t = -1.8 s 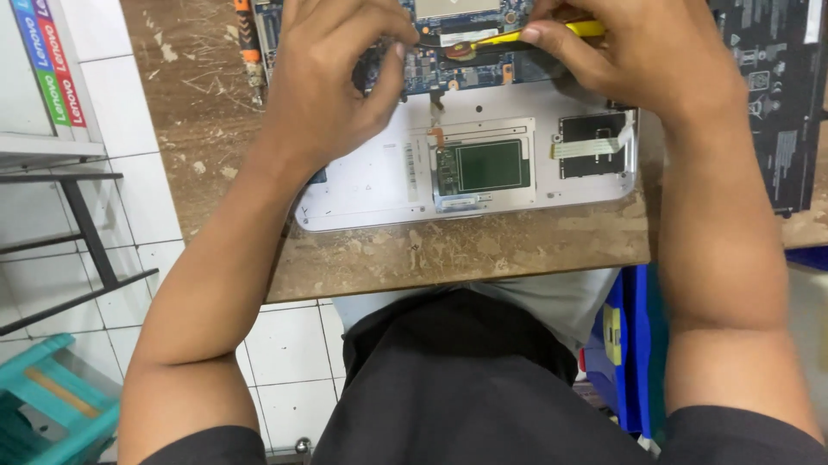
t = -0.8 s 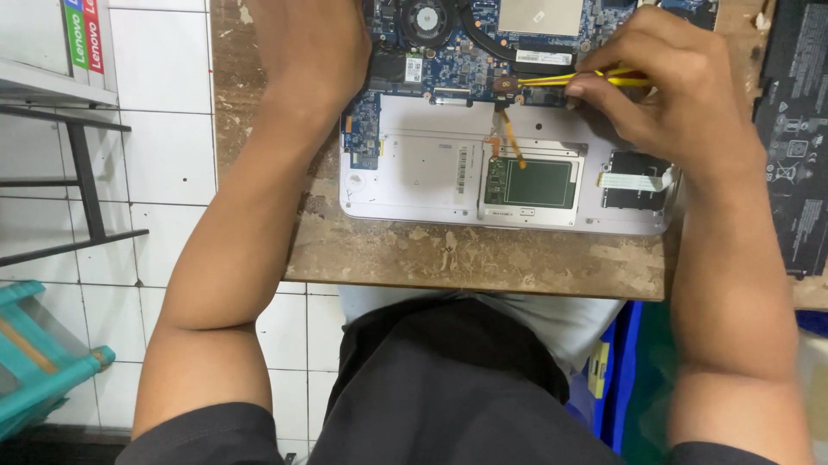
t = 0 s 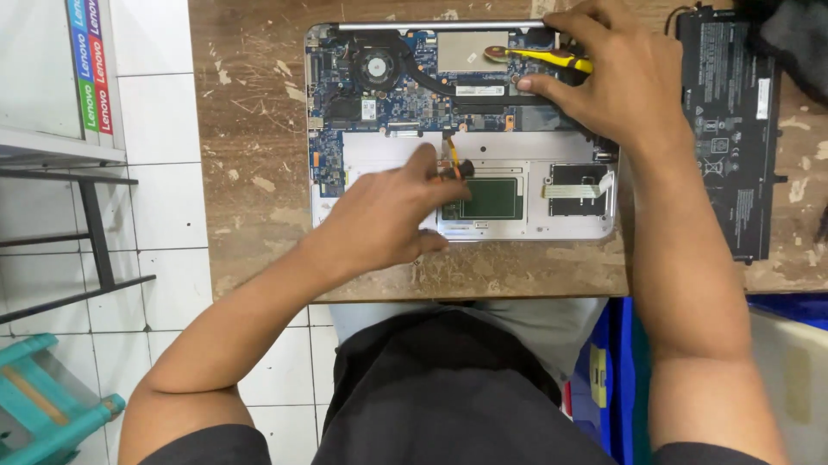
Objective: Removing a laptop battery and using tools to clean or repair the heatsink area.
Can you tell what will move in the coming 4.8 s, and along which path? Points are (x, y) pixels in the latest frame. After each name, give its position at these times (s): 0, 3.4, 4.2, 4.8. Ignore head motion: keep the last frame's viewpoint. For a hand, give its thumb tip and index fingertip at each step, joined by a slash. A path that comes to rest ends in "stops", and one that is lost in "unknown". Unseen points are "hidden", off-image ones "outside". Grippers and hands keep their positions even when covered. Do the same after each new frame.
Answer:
opened silver laptop: (461, 132) (445, 98) stops
yellow-handled brush: (541, 57) (471, 119) (465, 114) (483, 109)
orange and black screwdriver: (453, 172) hidden (362, 56) (372, 61)
left hand: (442, 242)/(460, 187) (418, 28)/(414, 53) (401, 32)/(412, 38) (409, 42)/(437, 47)
right hand: (522, 82)/(549, 17) (470, 116)/(491, 117) (462, 119)/(481, 112) (479, 112)/(493, 108)

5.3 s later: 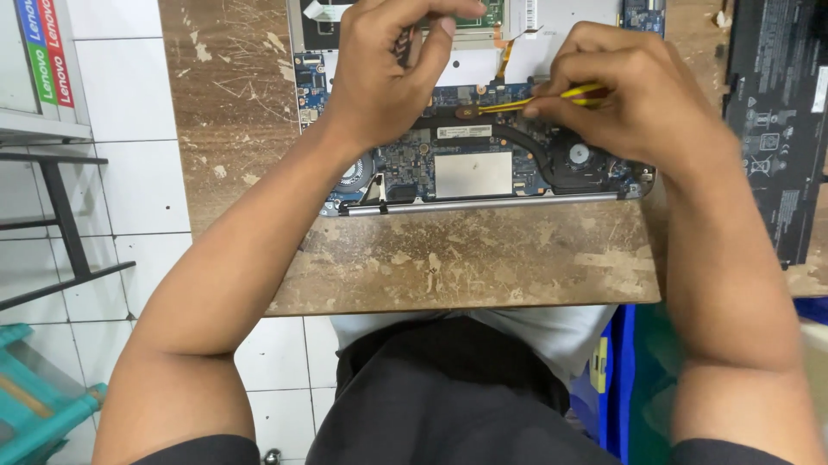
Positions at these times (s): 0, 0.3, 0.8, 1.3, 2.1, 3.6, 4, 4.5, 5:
yellow-handled brush: (532, 103) (521, 106) (536, 101) (513, 103) (500, 130) (531, 101) (531, 101) stops
left hand: (448, 15)/(480, 12) (445, 11)/(475, 12) (442, 13)/(471, 17) (444, 12)/(472, 11) (447, 12)/(453, 29) (442, 12)/(473, 18) stops
right hand: (531, 108)/(550, 99) (519, 112)/(545, 103) (526, 110)/(551, 99) (511, 110)/(536, 101) (500, 136)/(519, 121) (516, 106)/(541, 100) (522, 107)/(546, 98) stops

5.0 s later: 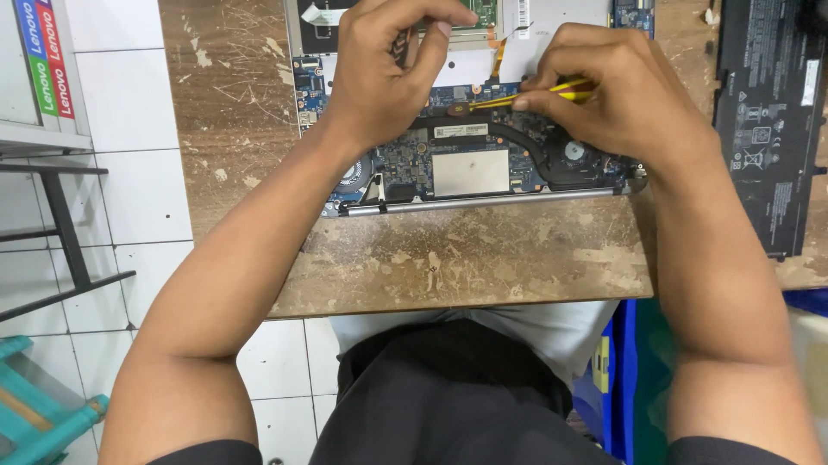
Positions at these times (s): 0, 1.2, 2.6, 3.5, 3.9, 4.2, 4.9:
yellow-handled brush: (520, 99) (507, 99) (549, 104) (512, 117) (496, 123) (503, 123) (521, 122)
right hand: (518, 103)/(541, 96) (501, 108)/(522, 93) (547, 109)/(571, 103) (512, 120)/(530, 109) (497, 127)/(511, 116) (502, 130)/(523, 116) (516, 131)/(534, 116)

